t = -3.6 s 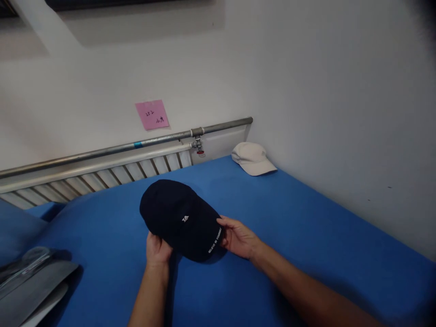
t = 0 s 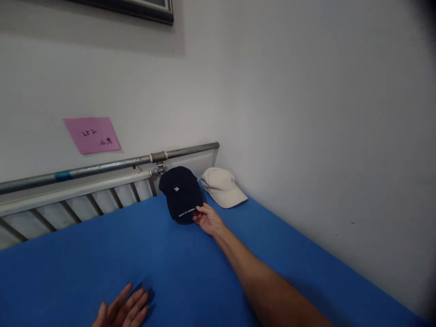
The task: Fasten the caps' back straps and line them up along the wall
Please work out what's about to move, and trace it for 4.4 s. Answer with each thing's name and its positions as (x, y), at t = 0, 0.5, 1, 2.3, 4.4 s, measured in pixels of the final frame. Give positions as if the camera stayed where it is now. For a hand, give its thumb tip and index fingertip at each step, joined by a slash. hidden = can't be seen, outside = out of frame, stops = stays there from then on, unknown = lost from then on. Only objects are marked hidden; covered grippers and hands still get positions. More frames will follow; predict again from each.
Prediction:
navy baseball cap: (181, 193) (190, 193) (190, 195) (187, 200) (187, 200)
gray baseball cap: outside outside outside outside (192, 305)
right hand: (195, 207)/(200, 205) (207, 198)/(203, 199) (209, 202)/(208, 202) outside unknown

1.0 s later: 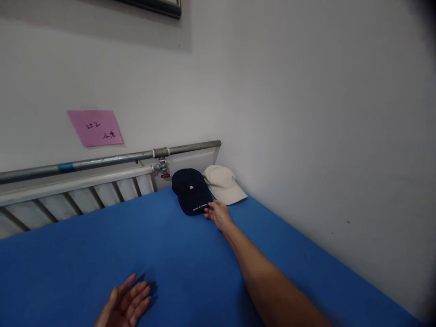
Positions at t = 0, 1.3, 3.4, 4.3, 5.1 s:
gray baseball cap: outside outside (190, 297) (166, 309) (167, 318)
left hand: (120, 280)/(134, 276) outside outside outside outside
right hand: (209, 198)/(208, 199) outside unknown

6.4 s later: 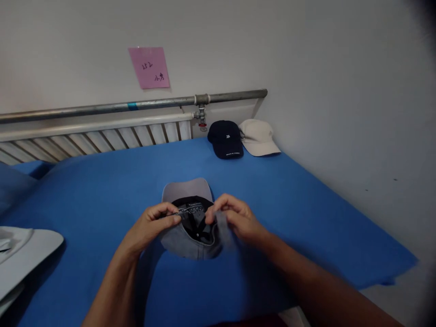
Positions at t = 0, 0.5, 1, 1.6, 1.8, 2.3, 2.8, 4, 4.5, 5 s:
left hand: (180, 215)/(178, 218) (182, 212)/(181, 210) (189, 213)/(184, 213) (189, 215)/(188, 210) (189, 216)/(187, 211) (192, 218)/(191, 213) (193, 223)/(191, 220) (191, 232)/(184, 227) (190, 229)/(185, 227) (189, 223)/(184, 228)
right hand: (216, 214)/(214, 213) (219, 199)/(216, 194) (205, 201)/(201, 205) (201, 211)/(201, 214) (201, 214)/(206, 215) (199, 221)/(197, 224) (198, 225)/(197, 227) (199, 233)/(197, 222) (198, 224)/(201, 218) (203, 233)/(196, 220)

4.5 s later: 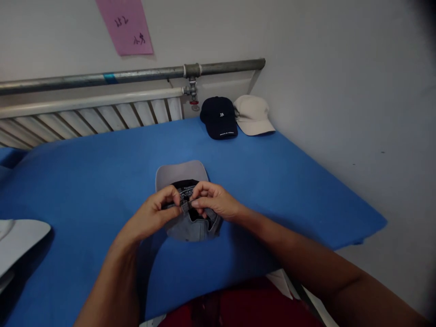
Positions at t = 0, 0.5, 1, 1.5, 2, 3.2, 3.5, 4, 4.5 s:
left hand: (183, 208)/(179, 207) (182, 203)/(177, 208) (179, 204)/(175, 208) (181, 212)/(175, 216) (171, 215)/(163, 219) (186, 213)/(188, 211) (187, 211)/(186, 210) (190, 212)/(188, 211) (193, 217)/(191, 215)
right hand: (191, 204)/(195, 198) (197, 212)/(189, 199) (194, 211)/(186, 199) (186, 219)/(182, 214) (191, 217)/(187, 212) (195, 203)/(195, 202) (194, 204)/(197, 200) (200, 207)/(200, 207) (197, 213)/(196, 213)

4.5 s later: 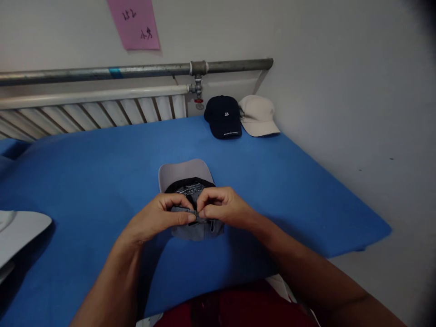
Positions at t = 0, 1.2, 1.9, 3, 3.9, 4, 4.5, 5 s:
left hand: (196, 217)/(194, 215) (192, 205)/(187, 208) (190, 211)/(190, 211) (187, 213)/(190, 216) (189, 202)/(181, 203) (190, 202)/(180, 204) (188, 203)/(178, 208) (195, 209)/(190, 207)
right hand: (200, 213)/(199, 212) (191, 212)/(187, 206) (196, 214)/(187, 206) (207, 207)/(202, 201) (194, 213)/(191, 204) (194, 213)/(191, 204) (194, 211)/(192, 203) (194, 212)/(187, 202)

